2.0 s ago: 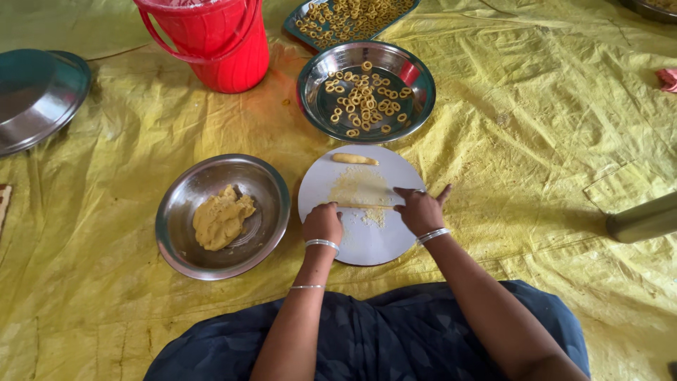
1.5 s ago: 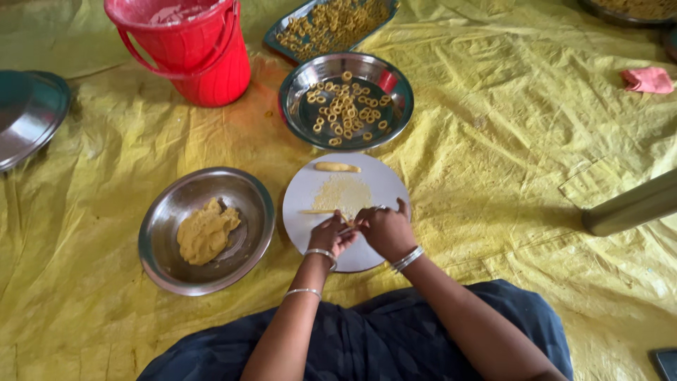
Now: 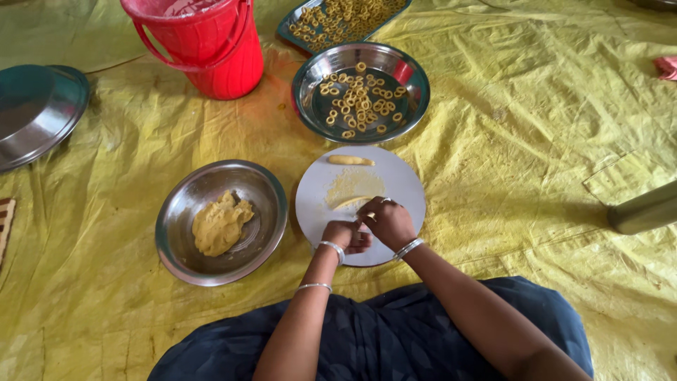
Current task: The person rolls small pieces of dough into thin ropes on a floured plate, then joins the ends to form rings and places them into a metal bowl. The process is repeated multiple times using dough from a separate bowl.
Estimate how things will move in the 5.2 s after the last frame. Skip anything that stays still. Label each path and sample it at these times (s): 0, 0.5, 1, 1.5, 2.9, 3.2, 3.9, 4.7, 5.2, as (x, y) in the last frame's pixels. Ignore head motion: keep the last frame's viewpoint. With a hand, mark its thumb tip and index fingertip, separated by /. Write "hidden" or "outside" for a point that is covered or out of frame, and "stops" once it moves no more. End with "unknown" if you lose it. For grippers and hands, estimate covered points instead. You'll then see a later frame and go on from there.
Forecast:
thin dough rope: (352, 201) (343, 206) (349, 203) (358, 205) (353, 204) (352, 206) (366, 210) stops
left hand: (361, 218)/(366, 228) (323, 210)/(325, 202) (352, 218)/(357, 223) (351, 200)/(349, 194) (358, 210)/(345, 197) (359, 214)/(345, 197) (350, 213)/(349, 201) (334, 143)/(337, 132) (348, 221)/(348, 209)
right hand: (365, 214)/(365, 212) (360, 213)/(352, 203) (354, 211)/(357, 206) (368, 202)/(367, 195) (369, 206)/(359, 198) (365, 212)/(357, 209) (378, 209)/(367, 204) (383, 210)/(379, 207) (379, 216)/(381, 214)

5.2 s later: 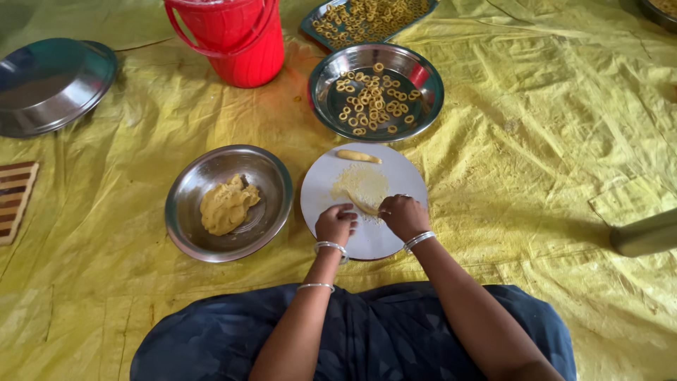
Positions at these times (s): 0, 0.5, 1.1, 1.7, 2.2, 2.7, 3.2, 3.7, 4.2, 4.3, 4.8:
thin dough rope: (364, 207) (362, 201) (367, 193) (370, 197) (378, 198) (360, 190) (361, 191) (360, 199) (357, 197) (359, 202) (355, 203)
left hand: (349, 216)/(351, 204) (346, 208)/(347, 195) (322, 216)/(317, 188) (320, 214)/(316, 188) (321, 209)/(317, 186) (320, 217)/(314, 189) (319, 218)/(315, 186) (320, 215)/(315, 186) (326, 222)/(314, 187) (320, 218)/(315, 185) (317, 215)/(312, 187)
right hand: (380, 214)/(382, 213) (351, 226)/(371, 199) (343, 214)/(367, 182) (340, 225)/(360, 190) (355, 215)/(382, 183) (354, 206)/(379, 175) (338, 217)/(352, 183) (335, 226)/(351, 190) (334, 221)/(343, 187) (331, 242)/(342, 207) (335, 244)/(340, 210)

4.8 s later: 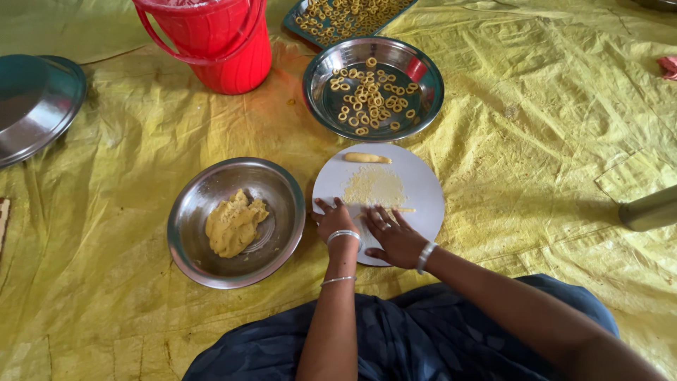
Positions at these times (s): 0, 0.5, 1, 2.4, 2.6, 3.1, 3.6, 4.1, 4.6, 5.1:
thin dough rope: (383, 208) (378, 196) (378, 190) (385, 200) (382, 209) (387, 197) (388, 204) (395, 199) (387, 200) (379, 207)
left hand: (342, 225)/(332, 195) (344, 231)/(333, 197) (340, 237)/(308, 204) (335, 232)/(307, 202) (332, 233)/(306, 202) (336, 238)/(305, 201) (334, 231)/(305, 203) (344, 224)/(317, 197) (336, 224)/(308, 201) (344, 237)/(311, 202)
right hand: (367, 253)/(367, 217) (370, 217)/(383, 182) (344, 202)/(348, 161) (384, 187)/(396, 145) (384, 217)/(393, 176) (381, 192)/(401, 156) (360, 242)/(370, 201) (366, 240)/(376, 199) (353, 234)/(369, 199) (407, 222)/(411, 199)

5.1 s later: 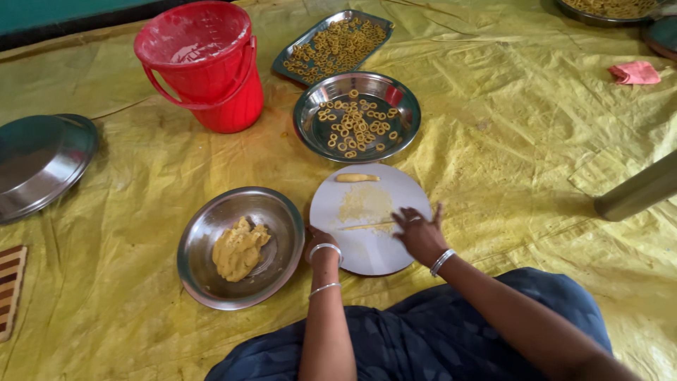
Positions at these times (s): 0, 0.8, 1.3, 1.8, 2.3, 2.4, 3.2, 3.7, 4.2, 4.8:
thin dough rope: (367, 225) (380, 225) (368, 216) (374, 220) (376, 219) (375, 219) (380, 221) (383, 221) (388, 225) (398, 225)
left hand: (337, 258)/(303, 227) (370, 226)/(370, 226) (362, 215)/(353, 207) (371, 225)/(364, 214) (367, 212)/(367, 209) (368, 212)/(368, 210) (371, 213)/(373, 216) (376, 220)/(361, 211) (376, 223)/(368, 211) (384, 226)/(379, 219)
right hand: (394, 238)/(395, 216) (388, 223)/(389, 220) (382, 227)/(380, 217) (388, 219)/(382, 210) (388, 216)/(382, 207) (388, 215)/(383, 207) (384, 214)/(384, 202) (387, 214)/(380, 208) (386, 215)/(384, 214) (395, 207)/(392, 208)

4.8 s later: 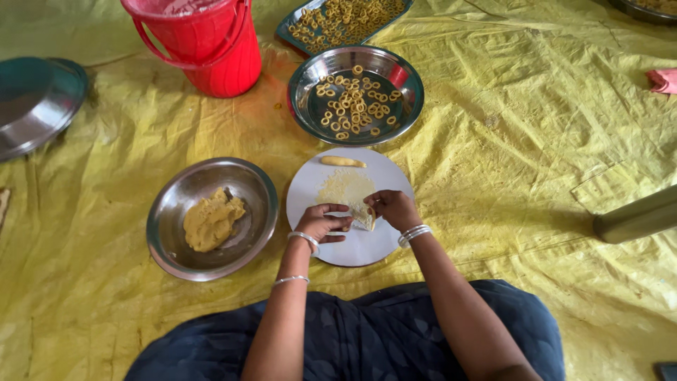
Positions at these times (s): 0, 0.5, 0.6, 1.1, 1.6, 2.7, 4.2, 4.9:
thin dough rope: (371, 219) (375, 228) (374, 228) (362, 216) (346, 208) (345, 206) hidden hidden
small dough ring: (347, 225) (348, 93) hidden hidden hidden hidden hidden hidden
small dough ring: hidden hidden hidden hidden hidden hidden (351, 218) (361, 90)
left hand: (349, 219)/(347, 211) (362, 92)/(352, 80) (353, 110)/(344, 98) (356, 219)/(362, 221) (335, 203)/(336, 201) (341, 199)/(343, 200) (348, 208)/(348, 198) (355, 88)/(344, 78)
right hand: (370, 200)/(367, 201) (372, 211)/(368, 210) (372, 208)/(368, 210) (368, 210)/(365, 200) (359, 211)/(353, 198) (351, 204)/(353, 199) (369, 200)/(362, 192) (379, 196)/(375, 188)

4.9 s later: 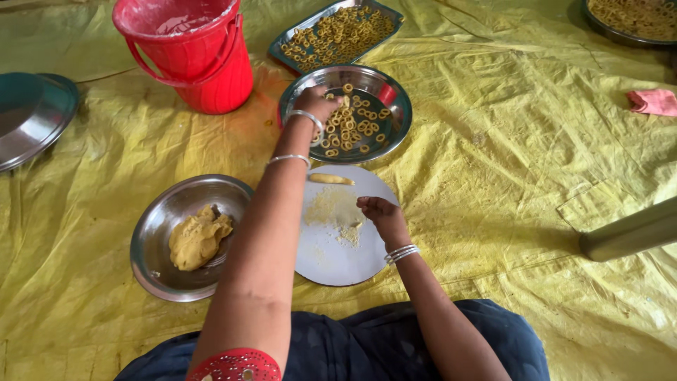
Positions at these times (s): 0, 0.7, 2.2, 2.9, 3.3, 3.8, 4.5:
short dough piece: hidden hidden (354, 193) (349, 239) stops
left hand: (339, 100)/(328, 90) (298, 210)/(285, 196) (295, 246)/(272, 222) (287, 241)/(268, 222) (285, 237)/(264, 217) (285, 239)/(263, 215) (289, 245)/(264, 216)
right hand: (365, 208)/(361, 200) (359, 214)/(356, 208) (350, 209)/(351, 194) (348, 234)/(357, 215) (332, 283)/(335, 273) (330, 305)/(330, 301) (330, 271)/(353, 235)

